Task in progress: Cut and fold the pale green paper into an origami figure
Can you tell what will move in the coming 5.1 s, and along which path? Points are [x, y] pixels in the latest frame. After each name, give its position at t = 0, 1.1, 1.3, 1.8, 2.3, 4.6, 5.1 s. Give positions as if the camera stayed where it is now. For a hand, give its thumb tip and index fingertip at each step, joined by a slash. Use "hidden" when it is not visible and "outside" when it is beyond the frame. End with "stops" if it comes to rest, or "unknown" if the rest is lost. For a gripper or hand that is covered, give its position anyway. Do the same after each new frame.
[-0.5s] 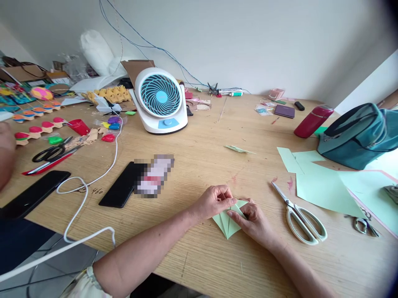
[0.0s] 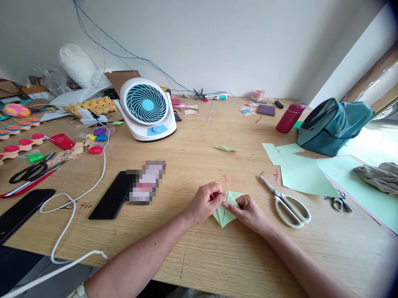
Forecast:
folded pale green origami paper: [226, 209] [229, 207] [231, 206] [232, 204] [233, 206] [236, 196] [236, 197]
right hand: [222, 205]/[242, 213] [226, 202]/[243, 211] [227, 201]/[245, 210] [229, 200]/[244, 210] [229, 205]/[245, 213] [234, 194]/[248, 204] [234, 194]/[246, 205]

